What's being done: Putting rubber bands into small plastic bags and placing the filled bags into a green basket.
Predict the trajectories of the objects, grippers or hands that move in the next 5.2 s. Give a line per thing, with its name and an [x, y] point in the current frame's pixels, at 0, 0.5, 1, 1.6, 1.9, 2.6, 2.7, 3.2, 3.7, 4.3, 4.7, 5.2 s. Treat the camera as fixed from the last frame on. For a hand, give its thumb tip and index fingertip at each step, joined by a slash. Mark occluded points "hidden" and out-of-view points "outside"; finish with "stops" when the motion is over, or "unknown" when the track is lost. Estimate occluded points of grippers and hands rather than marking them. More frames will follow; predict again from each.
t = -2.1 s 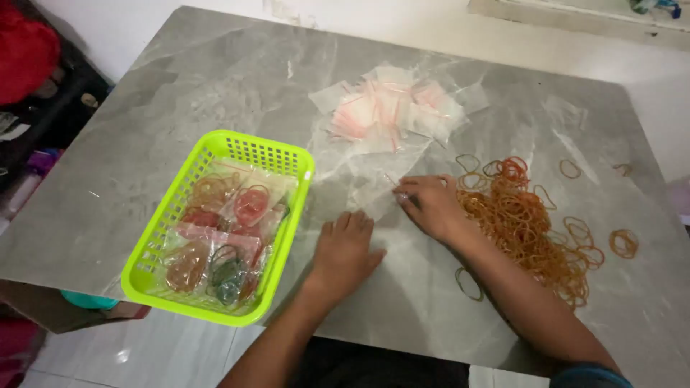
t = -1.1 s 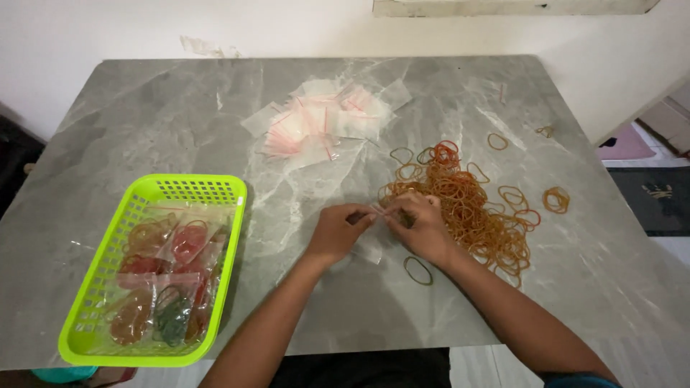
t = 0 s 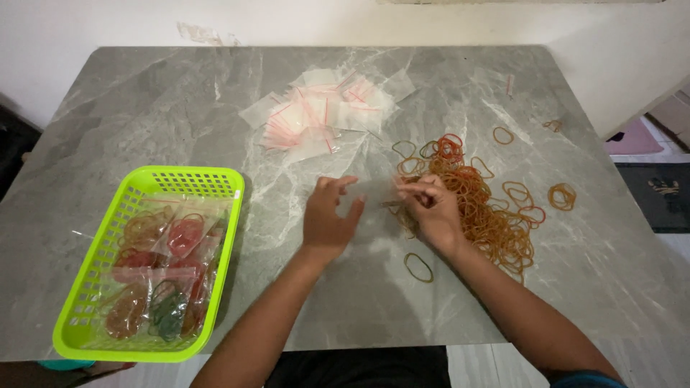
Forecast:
small clear zip bag: [383, 203] [380, 211] [377, 213] [376, 216] [376, 217] [373, 219] [373, 219] [379, 222] [378, 219] [360, 209] stops
left hand: [361, 196]/[355, 180] [392, 247]/[383, 191] [394, 244]/[381, 191] [396, 244]/[382, 192] [397, 241]/[382, 193] [391, 235]/[379, 203] [391, 238]/[378, 201] [397, 249]/[380, 192] [395, 242]/[380, 192] [368, 195]/[371, 197] [354, 188]/[371, 190] [355, 185]/[373, 189]
right hand: [400, 196]/[399, 190] [396, 202]/[388, 201] [393, 212]/[387, 212] [392, 213]/[385, 213] [393, 213]/[386, 215] [438, 182]/[421, 181] [424, 185]/[415, 182] [390, 223]/[386, 226] [392, 216]/[390, 225] [427, 182]/[426, 178] [422, 194]/[422, 192] [414, 194]/[415, 185]

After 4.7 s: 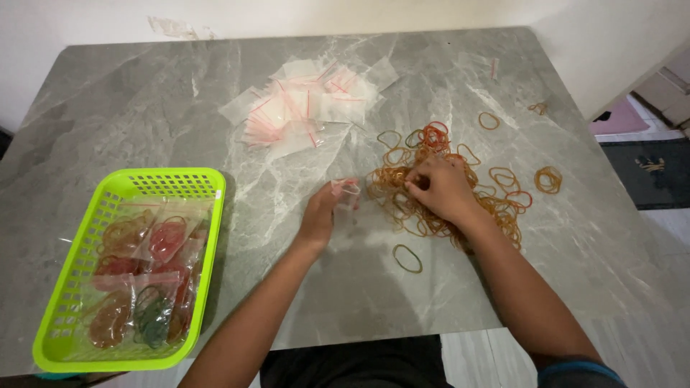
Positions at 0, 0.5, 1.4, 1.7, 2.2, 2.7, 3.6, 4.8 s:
small clear zip bag: [344, 203] [344, 204] [347, 208] [349, 215] [348, 216] [349, 209] [346, 224] [372, 223]
thin brown rubber band: hidden hidden hidden hidden hidden [388, 189] [384, 199] [386, 205]
left hand: [338, 182]/[356, 183] [339, 180]/[359, 182] [340, 181]/[360, 187] [343, 193]/[363, 192] [339, 192]/[362, 194] [339, 185]/[366, 189] [342, 191]/[368, 196] [378, 198]/[397, 215]
right hand: [408, 184]/[409, 182] [401, 185]/[401, 176] [414, 183]/[412, 185] [413, 189]/[415, 189] [415, 195]/[420, 192] [400, 192]/[398, 184] [395, 197]/[393, 185] [394, 203]/[386, 202]

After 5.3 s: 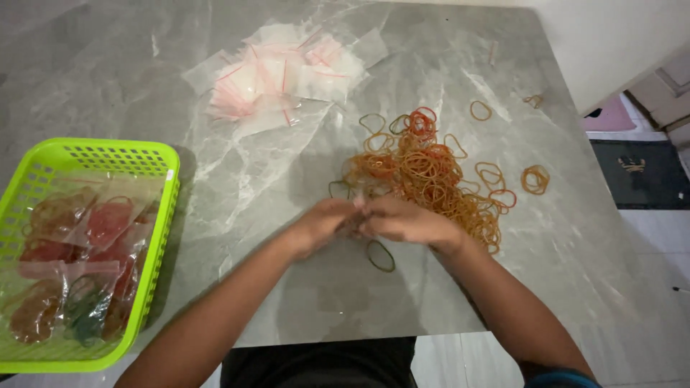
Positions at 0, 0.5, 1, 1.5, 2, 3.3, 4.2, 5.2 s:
small clear zip bag: [356, 217] [351, 215] [342, 205] [345, 207] [345, 207] [343, 204] [345, 202] [339, 210]
thin brown rubber band: [353, 202] [346, 206] [340, 211] [341, 214] [341, 214] [341, 212] hidden hidden
thin brown rubber band: hidden hidden hidden hidden hidden hidden [388, 176] [368, 197]
left hand: [365, 197]/[358, 224] [358, 200]/[363, 214] [332, 175]/[368, 194] [334, 175]/[371, 195] [335, 177]/[371, 197] [330, 174]/[370, 190] [325, 173]/[367, 186] [304, 179]/[368, 192]
right hand: [354, 219]/[363, 235] [361, 223]/[351, 223] [410, 160]/[407, 152] [415, 180]/[419, 172] [404, 183]/[402, 177] [401, 171]/[391, 164] [395, 172]/[394, 168] [367, 188]/[355, 193]

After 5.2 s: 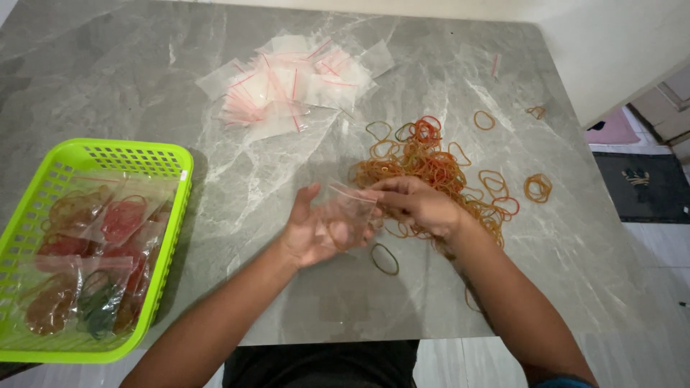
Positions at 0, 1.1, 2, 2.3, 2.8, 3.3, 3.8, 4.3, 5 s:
small clear zip bag: [347, 214] [341, 210] [346, 212] [353, 221] [356, 230] [358, 229] [360, 229] [373, 223] [353, 205]
thin brown rubber band: [375, 203] [372, 208] [383, 182] hidden hidden hidden hidden hidden hidden
left hand: [314, 183]/[375, 197] [317, 177]/[370, 197] [339, 174]/[366, 197] [357, 199]/[379, 201] [359, 204]/[365, 231] [363, 200]/[377, 224] [365, 199]/[381, 213] [378, 184]/[404, 200] [331, 171]/[379, 186]
right hand: [375, 194]/[363, 198] [375, 222]/[378, 240] [388, 172]/[382, 177] [367, 191]/[362, 192] [359, 215]/[351, 231] [375, 211]/[360, 204] [366, 221]/[359, 208] [379, 205]/[373, 198] [393, 227]/[397, 219]

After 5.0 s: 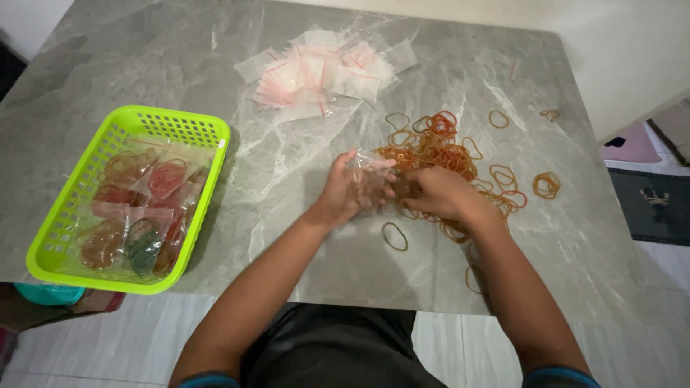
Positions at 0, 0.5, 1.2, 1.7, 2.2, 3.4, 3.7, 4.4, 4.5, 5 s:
small clear zip bag: [369, 180] [363, 178] [354, 174] [357, 175] [364, 179] [364, 181] [367, 183] [381, 201] [381, 203] [384, 198]
thin brown rubber band: hidden hidden hidden hidden [392, 170] [392, 186] [400, 179] hidden hidden hidden
left hand: [351, 147]/[394, 165] [337, 145]/[390, 158] [332, 146]/[382, 151] [335, 145]/[386, 152] [338, 145]/[393, 155] [338, 146]/[389, 161] [352, 147]/[397, 164] [401, 171]/[404, 193] [402, 178]/[396, 203] [397, 167]/[400, 196]
right hand: [404, 202]/[408, 196] [407, 184]/[409, 180] [393, 185]/[394, 183] [397, 188]/[399, 185] [401, 175]/[398, 165] [397, 187]/[389, 192] [410, 185]/[405, 191] [397, 184]/[393, 204] [400, 200]/[393, 215] [395, 193]/[382, 184]

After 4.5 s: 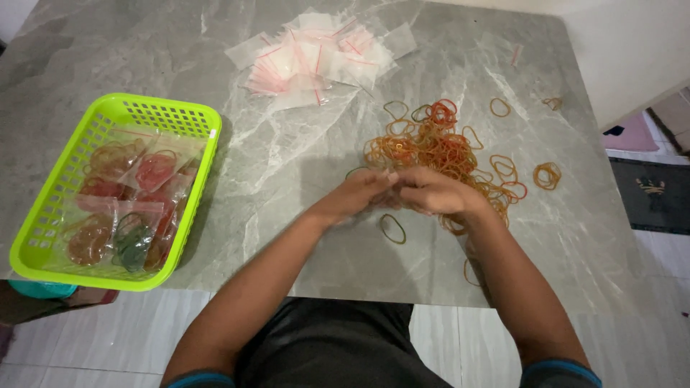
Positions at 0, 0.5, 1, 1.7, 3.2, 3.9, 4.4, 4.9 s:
small clear zip bag: [379, 196] [383, 191] [379, 183] [375, 181] [373, 179] [373, 180] [362, 171] [369, 176]
left hand: [402, 171]/[395, 196] [396, 159]/[400, 189] [381, 147]/[400, 167] [375, 147]/[400, 157] [368, 145]/[398, 158] [361, 142]/[400, 155] [349, 132]/[393, 146] [359, 141]/[398, 155]
right hand: [399, 193]/[392, 209] [394, 186]/[380, 176] [421, 150]/[411, 142] [417, 178]/[412, 172] [413, 164]/[413, 159] [406, 164]/[404, 152] [406, 175]/[393, 158] [414, 165]/[409, 168]

